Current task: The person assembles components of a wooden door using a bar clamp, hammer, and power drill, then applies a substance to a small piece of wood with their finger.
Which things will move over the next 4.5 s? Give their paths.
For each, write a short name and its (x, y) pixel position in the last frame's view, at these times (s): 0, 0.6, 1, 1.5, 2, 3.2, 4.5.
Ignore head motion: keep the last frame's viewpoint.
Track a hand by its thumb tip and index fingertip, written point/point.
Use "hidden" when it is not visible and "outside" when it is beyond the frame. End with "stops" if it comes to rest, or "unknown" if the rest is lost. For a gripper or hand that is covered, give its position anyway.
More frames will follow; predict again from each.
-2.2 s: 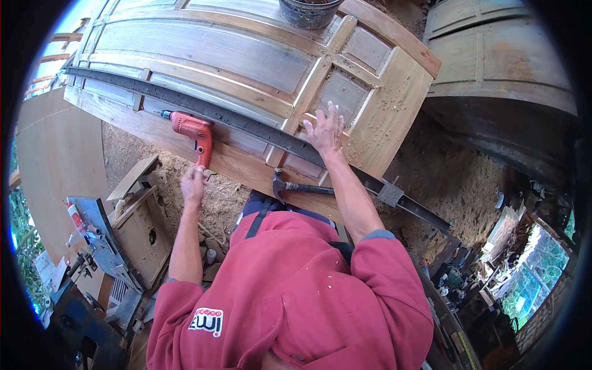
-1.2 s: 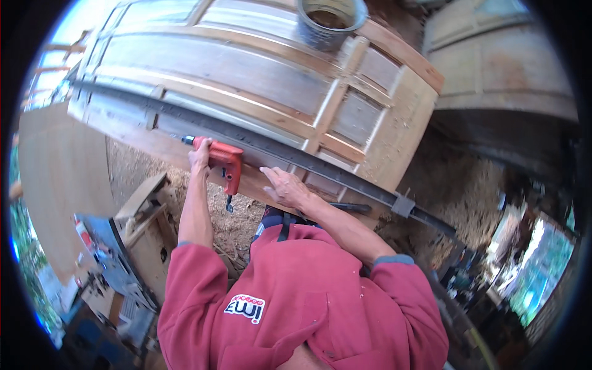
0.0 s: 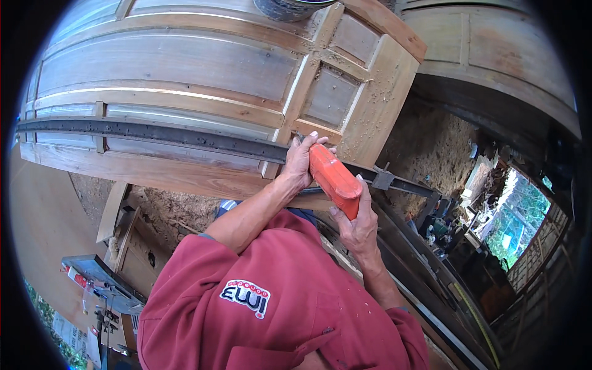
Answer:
red power drill: (333, 176) (326, 168) (325, 166) (326, 164) (322, 165) (318, 160) (326, 169)
right hand: (333, 209)/(360, 176) (323, 196)/(350, 162) (322, 191)/(347, 157) (324, 190)/(347, 156) (319, 189)/(340, 154) (317, 183)/(335, 149) (322, 194)/(345, 158)

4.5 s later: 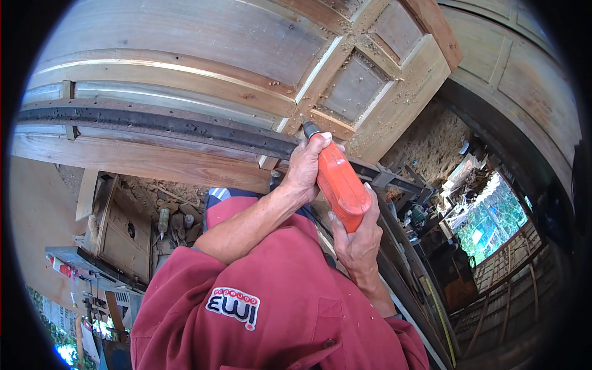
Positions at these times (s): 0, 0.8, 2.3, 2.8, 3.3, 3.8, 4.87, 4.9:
red power drill: (340, 183) (337, 176) (311, 158) (306, 162) (310, 162) (311, 162) (329, 179) (330, 179)
left hand: (323, 134)/(334, 143) (320, 128)/(331, 140) (301, 112)/(303, 121) (293, 112)/(305, 123) (294, 113)/(311, 123) (290, 115)/(311, 125) (304, 127)/(323, 131) (305, 127)/(324, 131)
right hand: (335, 214)/(368, 183) (332, 207)/(364, 174) (313, 194)/(337, 175) (310, 203)/(337, 180) (316, 202)/(347, 179) (314, 199)/(348, 174) (328, 217)/(364, 189) (328, 217)/(365, 189)

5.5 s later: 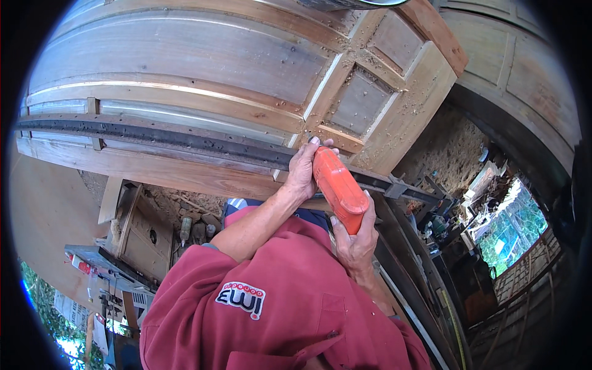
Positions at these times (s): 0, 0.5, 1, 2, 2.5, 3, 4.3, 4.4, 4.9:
red power drill: (339, 185) (340, 187) (341, 185) (336, 180) (334, 177) (326, 179) (144, 133) (146, 134) (131, 123)
claw hammer: hidden hidden hidden hidden hidden hidden (268, 199) (270, 198) (281, 195)
left hand: (312, 139)/(329, 141) (315, 140)/(328, 144) (318, 139)/(333, 152) (311, 134)/(330, 148) (310, 134)/(330, 147) (308, 138)/(326, 151) (112, 94)/(123, 107) (117, 97)/(126, 111) (114, 77)/(112, 94)
right hand: (335, 221)/(367, 191) (335, 222)/(366, 193) (335, 219)/(367, 188) (330, 212)/(358, 178) (329, 209)/(356, 176) (326, 215)/(353, 182) (278, 207)/(278, 193) (279, 204)/(278, 193) (292, 197)/(297, 192)

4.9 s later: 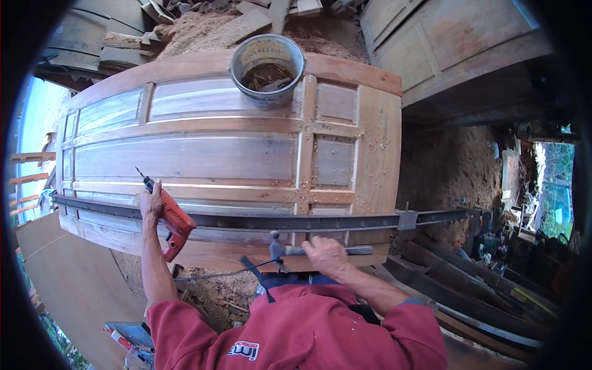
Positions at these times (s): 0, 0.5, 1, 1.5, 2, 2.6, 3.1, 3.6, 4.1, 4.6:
red power drill: (173, 217) (199, 213) (175, 198) (177, 176) (177, 177) (173, 176) (173, 170) stops
claw hammer: (296, 251) (297, 180) (357, 168) (350, 167) stops
left hand: (157, 180)/(156, 195) (190, 172)/(187, 185) (187, 165)/(178, 170) (181, 143)/(172, 145) (184, 139)/(175, 145) (176, 131)/(165, 129) (274, 64)/(269, 52) (272, 64)/(268, 51) (265, 60)/(267, 52) (266, 57)/(268, 53)
right hand: (308, 253)/(311, 248) (302, 198)/(306, 188) (362, 177)/(365, 167) (301, 78)/(298, 71) (257, 82)/(258, 78) (267, 68)/(264, 65) (283, 50)/(274, 52) (280, 54)/(276, 53) (281, 58)/(281, 52) (274, 58)/(270, 53)

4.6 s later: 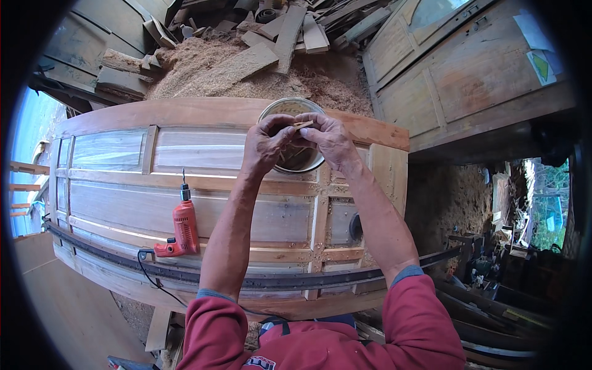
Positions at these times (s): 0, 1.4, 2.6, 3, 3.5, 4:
small wooden peg: (303, 125) (294, 133) (318, 166) (322, 258) (319, 253) (319, 253)
left hand: (294, 127)/(293, 120) (253, 224)/(251, 222) (277, 260)/(274, 257) (301, 275)/(297, 273) (308, 261)/(308, 256) (318, 257)/(314, 251)
right hand: (302, 129)/(297, 120) (298, 131)/(293, 128) (319, 174)/(314, 168) (323, 258)/(323, 255) stops

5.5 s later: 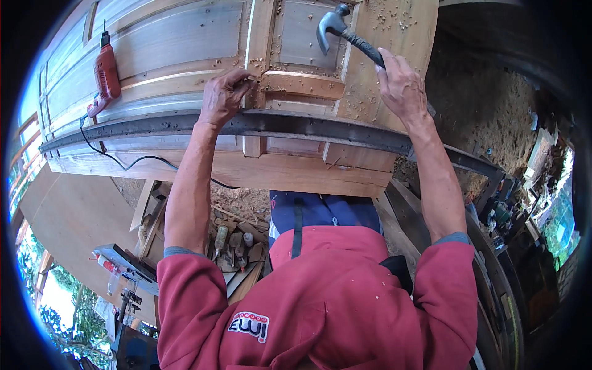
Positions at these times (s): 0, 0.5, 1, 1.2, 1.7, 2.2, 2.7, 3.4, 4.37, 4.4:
claw hammer: (359, 43) (321, 70) (299, 92) (304, 89) (311, 99) (323, 66) (315, 71) (313, 82) (354, 52) (354, 52)
left hand: (254, 83)/(251, 77) (254, 84)/(252, 78) (251, 87)/(255, 78) (253, 88)/(254, 80) (258, 86)/(257, 80) (211, 77)/(206, 61) (211, 77)/(201, 55) (207, 70)/(202, 64) (248, 78)/(246, 75) (247, 79)/(246, 75)
right hand: (378, 66)/(380, 51) (342, 92)/(340, 72) (326, 106)/(318, 87) (328, 102)/(319, 84) (332, 104)/(319, 84) (337, 93)/(329, 72) (333, 95)/(326, 76) (334, 99)/(325, 80) (362, 86)/(362, 73) (362, 86)/(362, 74)

